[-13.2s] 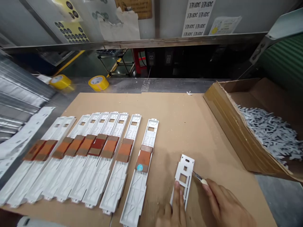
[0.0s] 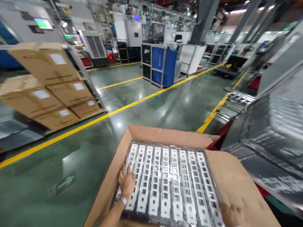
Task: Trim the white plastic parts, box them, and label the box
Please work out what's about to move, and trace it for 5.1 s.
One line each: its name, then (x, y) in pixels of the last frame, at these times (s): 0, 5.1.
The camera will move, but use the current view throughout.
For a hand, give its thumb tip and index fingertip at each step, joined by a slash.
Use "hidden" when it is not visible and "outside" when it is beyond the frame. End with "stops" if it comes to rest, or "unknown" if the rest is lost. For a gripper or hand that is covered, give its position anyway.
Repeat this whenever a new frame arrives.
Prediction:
clear tray filled with white parts: (168, 183) (282, 204)
right hand: (222, 206)/(224, 207) outside

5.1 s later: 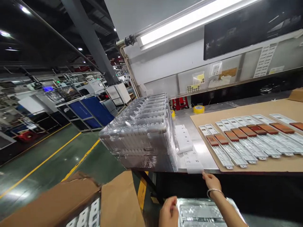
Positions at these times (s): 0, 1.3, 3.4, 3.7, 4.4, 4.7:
white printed label sheet: (193, 161) (197, 198) outside (205, 204) (229, 214) (212, 198)
right hand: (204, 168)/(205, 171) (211, 212)/(204, 202) outside outside (232, 195)/(223, 198) (215, 179)/(206, 174)

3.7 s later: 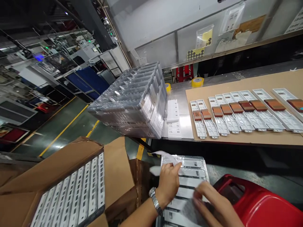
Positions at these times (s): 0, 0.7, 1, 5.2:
white printed label sheet: (166, 160) (181, 168) (173, 158) (183, 113)
small white QR label: hidden (164, 185) (157, 179) hidden
left hand: (179, 173)/(183, 163) (173, 164)/(173, 154) (165, 163)/(158, 151) unknown
right hand: (192, 195)/(192, 200) (187, 157)/(184, 157) (177, 146)/(175, 143) unknown

